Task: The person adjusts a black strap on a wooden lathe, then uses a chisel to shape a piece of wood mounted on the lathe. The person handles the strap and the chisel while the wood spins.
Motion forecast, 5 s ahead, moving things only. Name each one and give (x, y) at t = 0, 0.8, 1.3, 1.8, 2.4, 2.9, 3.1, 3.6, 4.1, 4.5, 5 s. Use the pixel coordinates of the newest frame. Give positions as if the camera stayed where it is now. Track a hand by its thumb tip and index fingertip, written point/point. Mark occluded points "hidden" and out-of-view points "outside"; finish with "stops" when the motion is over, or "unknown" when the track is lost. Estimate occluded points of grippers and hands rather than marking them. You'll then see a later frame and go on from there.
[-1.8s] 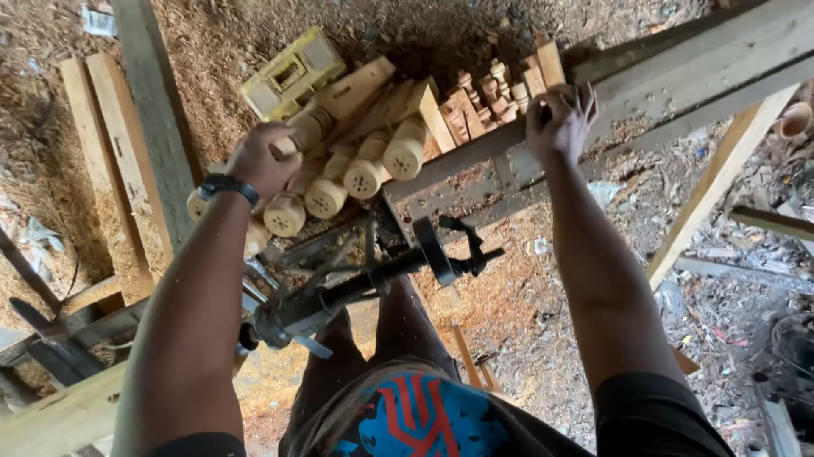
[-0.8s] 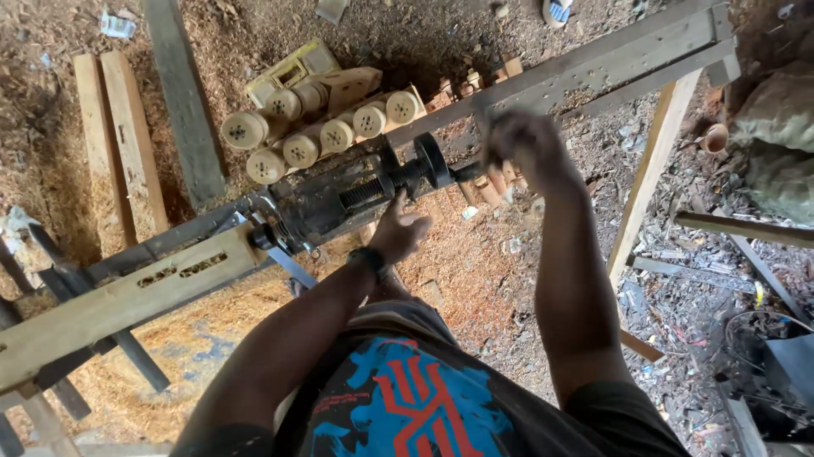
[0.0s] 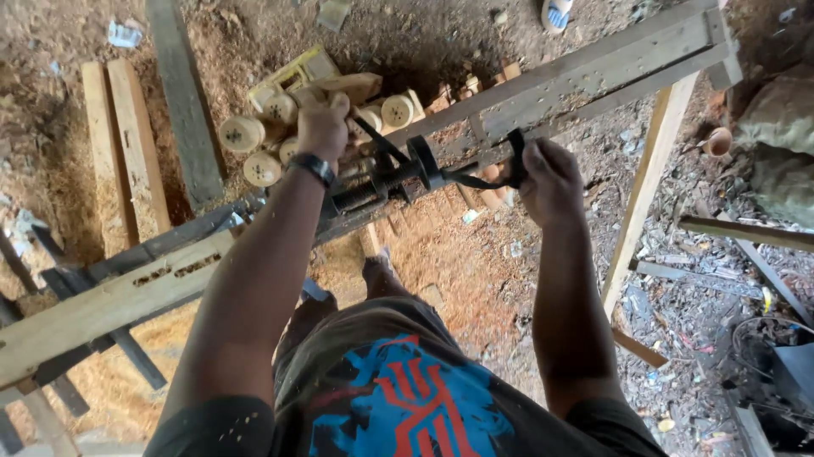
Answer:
black rubber strap: (473, 182) (306, 227) (503, 136) (623, 148) (334, 310) (255, 341) (254, 358) (280, 378) (243, 371) stops
left hand: (343, 97)/(347, 85) (121, 296)/(123, 356) (309, 141)/(306, 146) (596, 250)/(624, 174) outside/(221, 414) outside/(143, 451) outside outside outside outside outside/(136, 443)
right hand: (528, 153)/(520, 161) (394, 219)/(389, 181) (560, 114)/(546, 108) (629, 226)/(671, 183) (198, 433)/(154, 434) outside outside (211, 432)/outside outside outside outside

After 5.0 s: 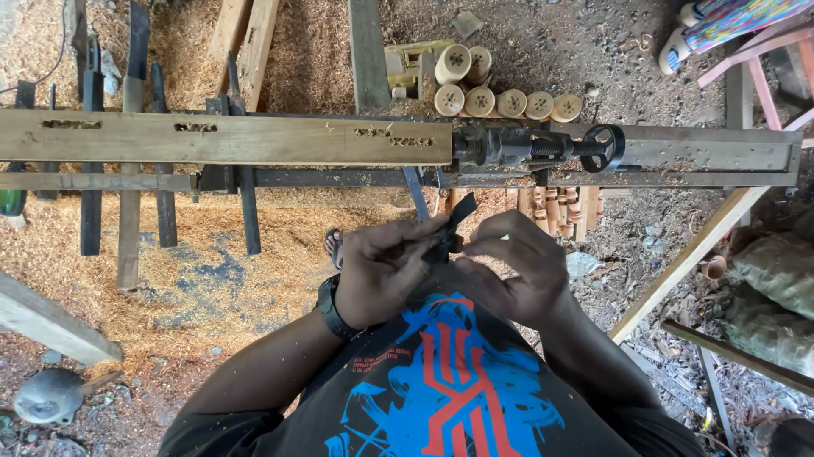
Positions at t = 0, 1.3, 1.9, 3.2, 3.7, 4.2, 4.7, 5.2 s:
black rubber strap: (449, 234) (435, 262) (431, 231) (432, 242) (439, 239) (434, 250) (434, 278) (448, 243)
left hand: (433, 251)/(438, 222) (435, 261)/(436, 250) (422, 243)/(424, 225) (416, 237)/(421, 235) (416, 246)/(425, 219) (429, 250)/(434, 256) (393, 268)/(388, 270) (440, 262)/(443, 239)
right hand: (459, 257)/(462, 248) (444, 275)/(441, 270) (427, 259)/(435, 252) (445, 253)/(452, 273) (452, 253)/(457, 274) (446, 261)/(459, 283) (479, 297)/(489, 319) (444, 264)/(451, 266)

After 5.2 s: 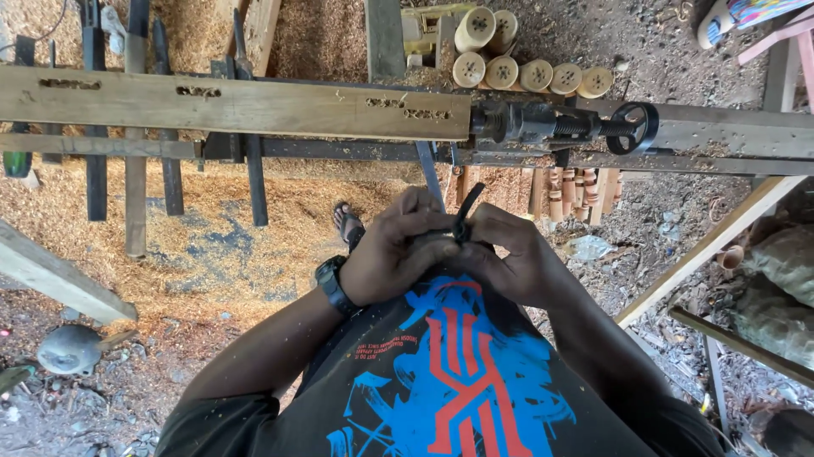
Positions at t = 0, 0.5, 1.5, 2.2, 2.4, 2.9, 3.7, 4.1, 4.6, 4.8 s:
black rubber strap: (462, 226) (451, 230) (463, 312) (440, 271) (433, 244) (432, 220) (432, 169) (441, 177) (439, 248) (441, 254)
left hand: (452, 246)/(457, 222) (422, 230)/(441, 234) (445, 321)/(446, 319) (432, 275)/(422, 274) (437, 250)/(421, 253) (423, 187)/(412, 208) (428, 189)/(435, 172) (434, 205)/(440, 192) (411, 238)/(423, 234) (394, 248)/(405, 247)
right hand: (456, 249)/(463, 251) (472, 241)/(486, 209) (480, 316)/(523, 334) (443, 286)/(457, 278) (442, 251)/(452, 267) (439, 216)/(459, 240) (467, 183)/(472, 177) (446, 186)/(451, 198) (476, 257)/(490, 279) (491, 273)/(509, 294)

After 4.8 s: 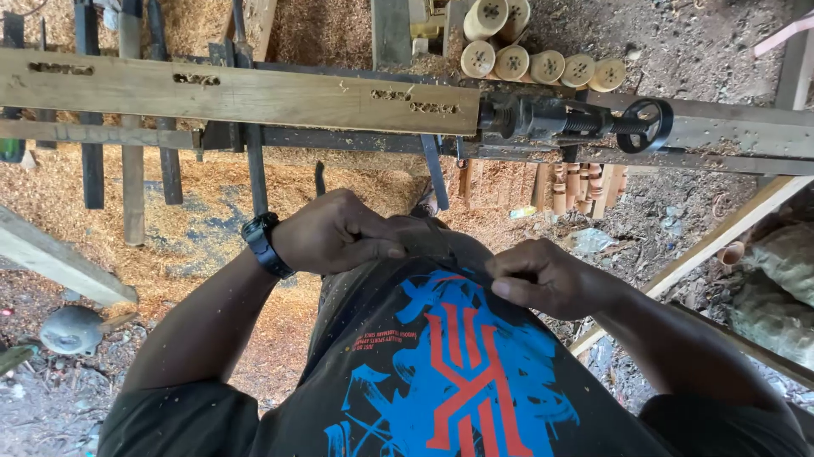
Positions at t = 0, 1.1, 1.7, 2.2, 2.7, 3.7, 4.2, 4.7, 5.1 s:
black rubber strap: (445, 258) (446, 212) (452, 228) (442, 210) (456, 233) (446, 220) (460, 210) (450, 228) (440, 223)
left hand: (397, 252)/(409, 251) (452, 242)/(451, 243) (433, 247)/(428, 248) (445, 235)/(435, 236) (456, 249)/(446, 245) (434, 214)/(437, 214) (438, 214)/(446, 199) (426, 235)/(433, 224) (426, 217)/(442, 221)
right hand: (496, 278)/(513, 300) (452, 245)/(459, 237) (449, 262)/(461, 190) (453, 235)/(442, 232) (455, 239)/(463, 244) (446, 216)/(430, 186) (499, 184)/(495, 183) (483, 208)/(485, 208) (471, 202)/(473, 186)

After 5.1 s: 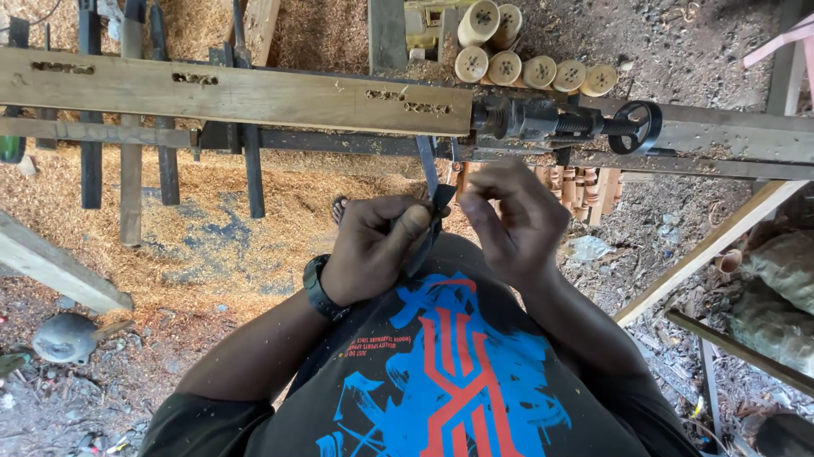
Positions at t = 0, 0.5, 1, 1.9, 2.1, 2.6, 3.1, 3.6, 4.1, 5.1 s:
black rubber strap: (435, 216) (435, 225) (426, 208) (410, 199) (429, 182) (414, 222) (433, 195) (444, 187) (445, 185) (435, 208)
left hand: (421, 209)/(437, 214) (418, 201)/(435, 228) (413, 185)/(425, 205) (278, 118)/(288, 118) (290, 122)/(294, 126) (395, 146)/(401, 145) (429, 183)/(441, 178) (422, 186)/(439, 185) (432, 199)/(434, 173) (424, 193)/(430, 171)
right hand: (465, 191)/(466, 176) (442, 228)/(440, 222) (438, 211)/(433, 207) (539, 229)/(529, 227) (571, 217)/(564, 207) (469, 236)/(457, 232) (443, 187)/(449, 183) (479, 171)/(481, 150) (470, 166)/(470, 148) (453, 198)/(449, 196)

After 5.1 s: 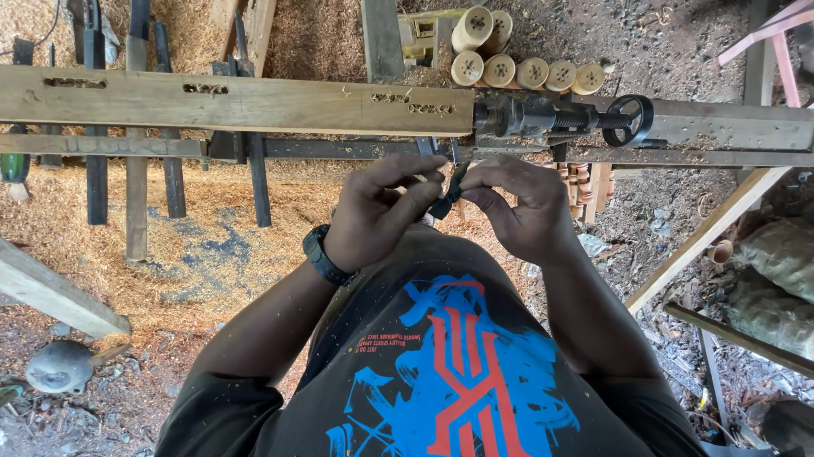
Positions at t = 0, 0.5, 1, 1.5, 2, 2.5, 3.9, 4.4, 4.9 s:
black rubber strap: (448, 197) (456, 200) (455, 202) (452, 213) (445, 214) (435, 200) (459, 231) (468, 225) (477, 215)
left hand: (436, 183)/(441, 162) (444, 214)/(453, 201) (444, 203)/(441, 198) (438, 214)/(440, 204) (435, 220)/(429, 226) (426, 202)/(426, 196) (447, 237)/(450, 226) (459, 239)/(464, 243) (467, 230)/(456, 229)
right hand: (465, 187)/(461, 184) (464, 202)/(461, 199) (462, 210)/(458, 212) (475, 212)/(477, 218) (482, 214)/(467, 218) (443, 217)/(444, 203) (467, 247)/(465, 243) (476, 250)/(471, 252) (485, 232)/(477, 234)

